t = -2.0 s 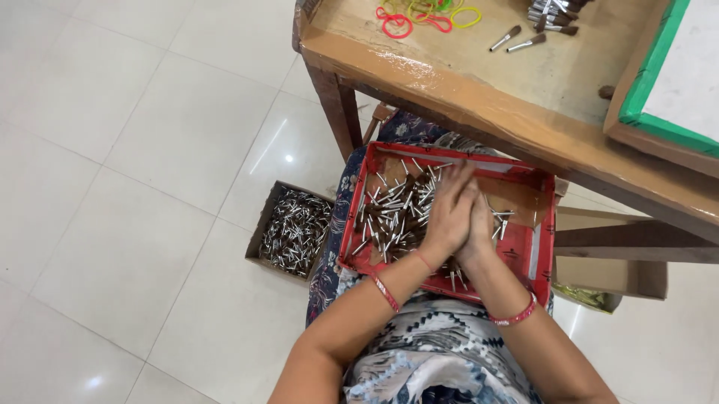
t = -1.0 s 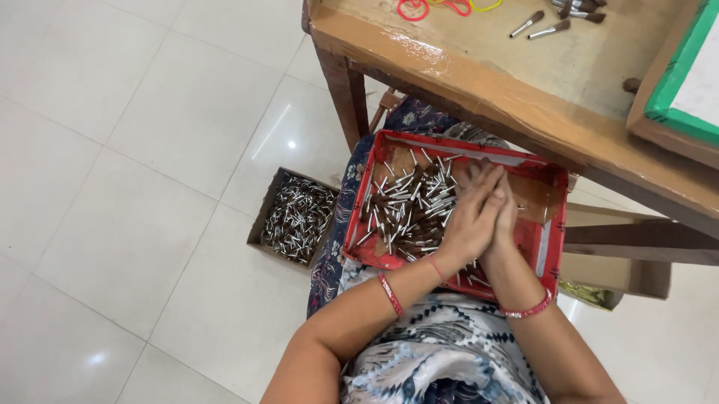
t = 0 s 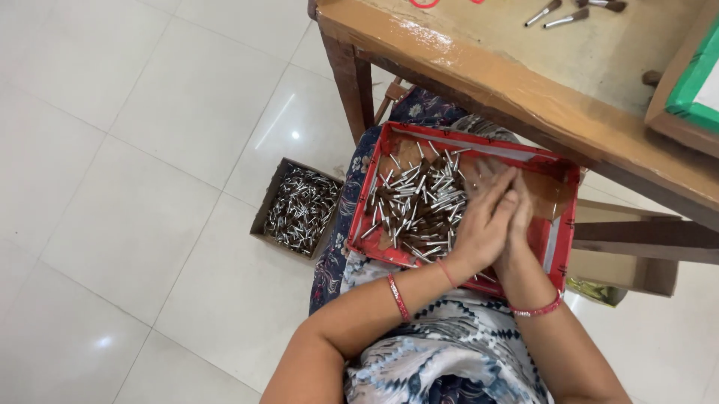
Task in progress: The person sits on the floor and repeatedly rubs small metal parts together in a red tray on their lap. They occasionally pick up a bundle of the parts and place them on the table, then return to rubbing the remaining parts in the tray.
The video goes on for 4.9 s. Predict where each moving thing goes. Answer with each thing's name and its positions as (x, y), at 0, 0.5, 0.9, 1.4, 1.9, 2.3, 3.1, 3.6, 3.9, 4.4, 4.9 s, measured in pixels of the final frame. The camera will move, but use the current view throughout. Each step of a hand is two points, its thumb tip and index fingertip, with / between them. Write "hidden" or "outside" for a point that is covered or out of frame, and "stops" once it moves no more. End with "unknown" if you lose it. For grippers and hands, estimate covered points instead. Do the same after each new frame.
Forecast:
handful of small brush heads with metal ferrules: (503, 213) (498, 212) (484, 212) (483, 212) (475, 213) (464, 209) (481, 204) (475, 203) (480, 206) (479, 204) (472, 200)
left hand: (512, 199)/(514, 171) (506, 191)/(506, 162) (492, 175)/(495, 151) (493, 182)/(496, 160) (488, 191)/(494, 161) (470, 172)/(475, 147) (484, 185)/(495, 161) (475, 175)/(486, 155) (487, 191)/(494, 166) (484, 187)/(496, 164) (469, 185)/(482, 166)
right hand: (508, 180)/(487, 163) (509, 181)/(488, 163) (500, 184)/(481, 165) (484, 187)/(463, 175) (480, 187)/(464, 167) (479, 175)/(458, 161) (496, 178)/(466, 160) (509, 171)/(469, 158) (505, 173)/(472, 153) (510, 173)/(470, 154) (496, 176)/(465, 157)

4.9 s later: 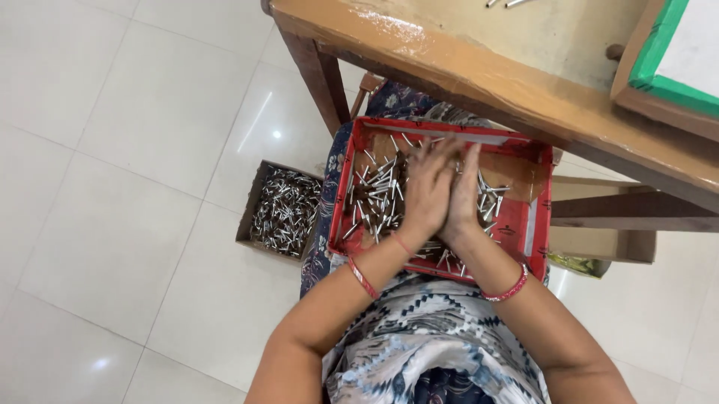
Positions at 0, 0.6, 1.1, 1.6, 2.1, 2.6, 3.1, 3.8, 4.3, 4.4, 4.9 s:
single brown brush head with metal ferrule: outside outside outside outside outside outside (478, 21) outside hidden hidden hidden
left hand: (449, 165)/(461, 144) (460, 173)/(468, 150) (468, 175)/(472, 154) (451, 167)/(459, 143) (417, 113)/(427, 103) (423, 115)/(434, 110) (458, 30)/(472, 8) outside outside outside outside
right hand: (475, 152)/(443, 136) (477, 145)/(433, 137) (476, 150)/(432, 140) (473, 143)/(432, 138) outside outside (521, 35)/outside outside outside outside outside

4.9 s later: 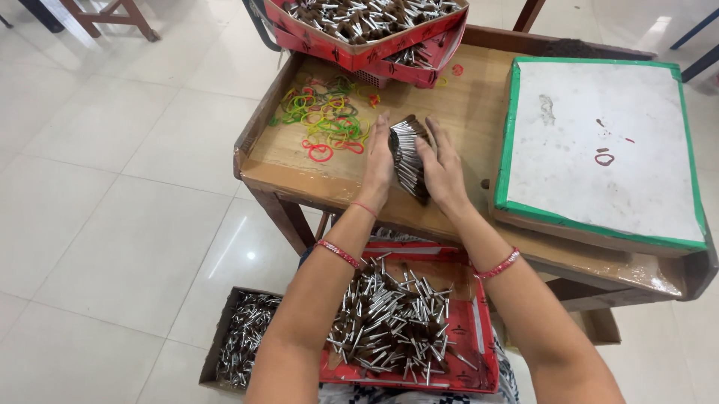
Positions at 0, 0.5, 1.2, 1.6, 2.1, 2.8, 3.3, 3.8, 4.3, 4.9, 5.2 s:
fan-shaped stack of brush heads: (410, 155) (412, 144) (409, 132) stops
bundle of small brush heads with metal ferrules: hidden hidden (416, 164) (429, 165) (424, 179) (392, 269) (385, 272) (381, 272) (396, 281) (392, 275) (404, 277)
left hand: (378, 119)/(387, 112) (342, 169)/(371, 164) (350, 203)/(373, 205) (351, 206)/(367, 207) (408, 225)/(383, 173) (359, 244)/(373, 229) (337, 241)/(365, 229) (340, 233)/(368, 223) (397, 255)/(399, 237) (383, 239)/(381, 222) (402, 252)/(405, 233)
right hand: (430, 135)/(433, 118) (417, 189)/(410, 146) (418, 184)/(418, 153) (425, 177)/(426, 152) (416, 181)/(411, 181) (383, 259)/(377, 255) (401, 255)/(386, 240) (402, 248)/(386, 249) (401, 254)/(380, 232) (397, 248)/(385, 240) (403, 245)/(387, 240)

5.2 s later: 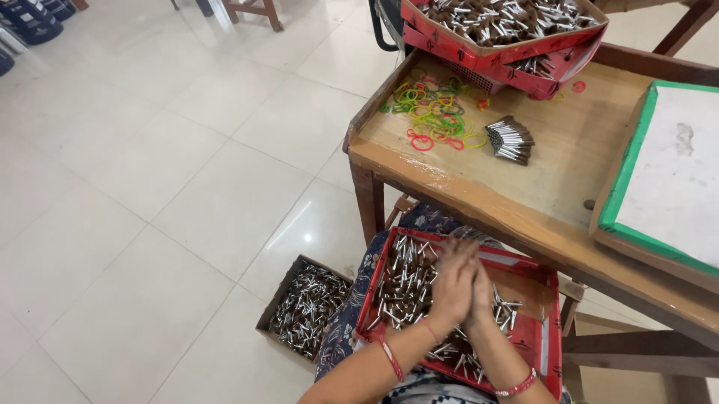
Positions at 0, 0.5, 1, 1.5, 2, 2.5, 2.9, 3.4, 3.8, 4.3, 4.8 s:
bundle of small brush heads with metal ferrules: (467, 290) (468, 292) (468, 291) (471, 293) (469, 293) (469, 293) (464, 294) (456, 291) (476, 304) stops
left hand: (472, 262)/(478, 245) (471, 260)/(477, 244) (470, 262)/(476, 245) (472, 260)/(480, 247) (470, 260)/(478, 248) (470, 263)/(473, 245) (466, 261)/(468, 246) (460, 257)/(460, 240) (482, 278)/(486, 259) (482, 275)/(485, 256) (484, 283)/(488, 263)
right hand: (471, 258)/(454, 251) (471, 261)/(450, 254) (472, 259)/(454, 255) (471, 260)/(456, 253) (472, 262)/(454, 254) (479, 265)/(461, 252) (480, 271)/(463, 259) (472, 268)/(454, 257) (475, 265)/(455, 252) stops

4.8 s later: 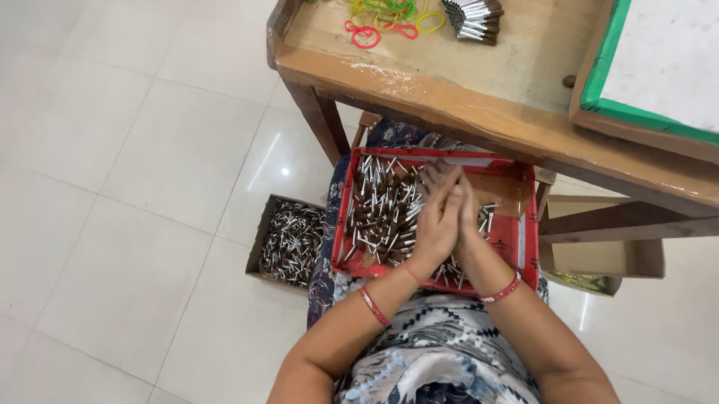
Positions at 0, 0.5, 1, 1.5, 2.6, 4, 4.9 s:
left hand: (459, 194)/(461, 170) (456, 192)/(466, 170) (444, 170)/(449, 152) (463, 188)/(471, 167) (468, 182)/(472, 163) (456, 178)/(466, 163) (471, 191)/(478, 169)
right hand: (451, 174)/(432, 163) (454, 174)/(438, 157) (457, 174)/(436, 159) (464, 173)/(440, 163) (459, 178)/(436, 166) (464, 182)/(447, 174) (483, 189)/(461, 167)

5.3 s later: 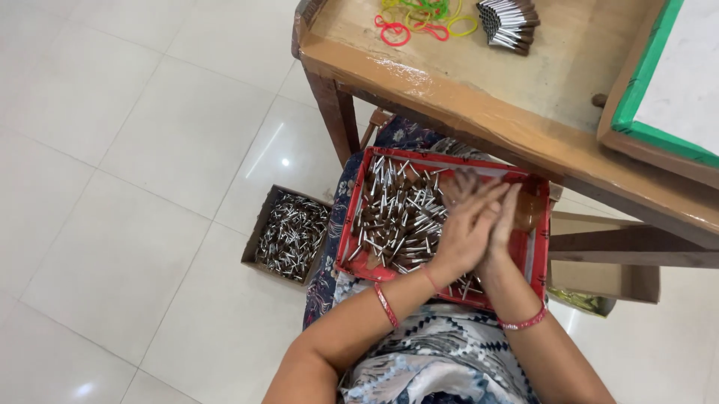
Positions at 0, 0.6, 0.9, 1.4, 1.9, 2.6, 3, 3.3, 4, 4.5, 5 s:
bundle of small brush heads with metal ferrules: (483, 229) (488, 225) (486, 215) (490, 220) (514, 228) (514, 232) (489, 220) (491, 228) (471, 217) (471, 215) (477, 219)
left hand: (496, 205)/(507, 186) (497, 201)/(507, 179) (508, 208)/(518, 191) (496, 189)/(506, 171) (521, 203)/(530, 182) (522, 210)/(533, 189) (493, 188)/(502, 168) (499, 202)/(507, 181) (470, 185)/(475, 166) (468, 184)/(473, 163) (476, 190)/(481, 171)
right hand: (510, 185)/(472, 167) (530, 193)/(491, 165) (523, 193)/(494, 174) (527, 194)/(496, 177) (554, 196)/(512, 178) (538, 199)/(502, 168) (524, 194)/(489, 180) (521, 188)/(480, 170) (508, 190)/(468, 184) stops

